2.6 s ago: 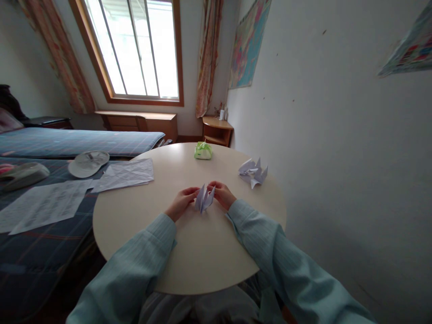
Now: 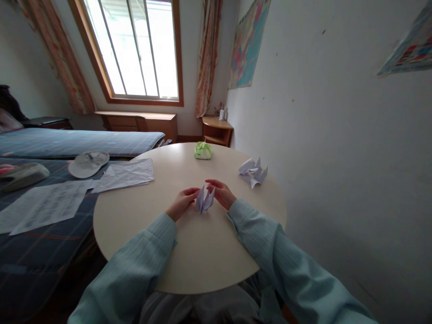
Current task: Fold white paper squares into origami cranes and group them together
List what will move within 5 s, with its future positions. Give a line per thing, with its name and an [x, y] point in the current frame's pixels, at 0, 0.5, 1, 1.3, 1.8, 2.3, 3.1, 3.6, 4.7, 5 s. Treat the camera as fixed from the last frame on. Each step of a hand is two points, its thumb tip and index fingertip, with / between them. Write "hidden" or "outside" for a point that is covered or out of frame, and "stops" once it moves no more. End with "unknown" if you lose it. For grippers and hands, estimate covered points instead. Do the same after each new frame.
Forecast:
white paper origami crane: [205, 200] [207, 201] [202, 192] [201, 193] [201, 193] [202, 193] [201, 191] [202, 190] [200, 189] [199, 187]
left hand: [202, 193]/[203, 191] [205, 197]/[205, 194] [199, 191]/[199, 189] [197, 193]/[197, 193] [195, 193]/[195, 194] [197, 195]/[203, 191] [197, 192]/[197, 188] [197, 188]/[196, 189] [196, 191]/[197, 190] [194, 189]/[194, 189]
right hand: [208, 186]/[208, 183] [209, 183]/[208, 184] [204, 190]/[204, 189] [206, 192]/[205, 192] [207, 194]/[207, 193] [207, 194]/[207, 192] [208, 190]/[207, 190] [207, 187]/[208, 188] [207, 186]/[201, 187] [208, 185]/[201, 187]

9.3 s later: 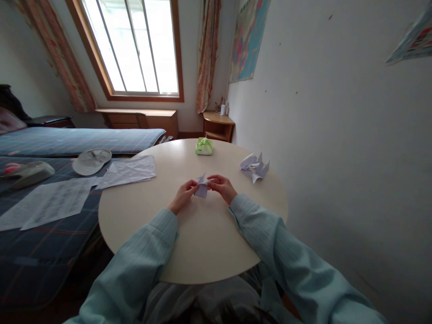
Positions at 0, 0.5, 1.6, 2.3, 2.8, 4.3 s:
right hand: [208, 184]/[208, 179] [208, 184]/[208, 179] [207, 183]/[208, 179] [205, 185]/[207, 182] [206, 189]/[199, 190] [206, 190]/[198, 191]

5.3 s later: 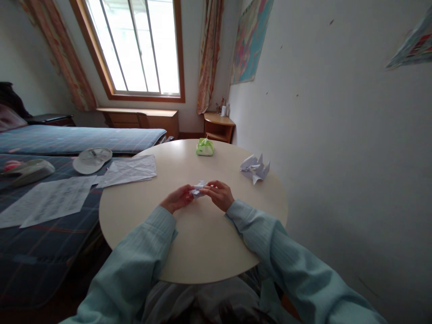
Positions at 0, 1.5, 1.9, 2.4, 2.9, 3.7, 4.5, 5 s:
white paper origami crane: [198, 189] [200, 181] [203, 180] [201, 178] [200, 180] stops
left hand: [195, 187]/[195, 188] [198, 184]/[196, 179] [197, 184]/[197, 180] [196, 182]/[195, 179] [194, 181]/[195, 178] [195, 184]/[195, 179] stops
right hand: [207, 190]/[199, 192] [208, 184]/[202, 188] [209, 182]/[200, 193] [204, 186]/[205, 187] [204, 186]/[208, 186] [205, 185]/[208, 186] [209, 190]/[205, 195] [213, 181]/[209, 181]

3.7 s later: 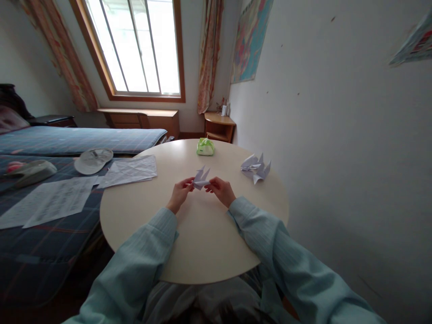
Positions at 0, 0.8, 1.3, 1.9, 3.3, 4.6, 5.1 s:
white paper origami crane: [201, 180] [200, 185] [202, 183] [196, 184] [201, 190] [204, 188] [206, 188]
left hand: [196, 184]/[196, 179] [194, 188]/[196, 183] [195, 187]/[197, 182] [191, 184]/[192, 185] [200, 193]/[199, 190] [202, 194]/[201, 187] [203, 195]/[203, 189]
right hand: [206, 185]/[209, 186] [210, 190]/[206, 195] [214, 181]/[210, 181] [213, 181]/[211, 174] [207, 187]/[207, 188] [214, 183]/[209, 178] [214, 182]/[209, 179]

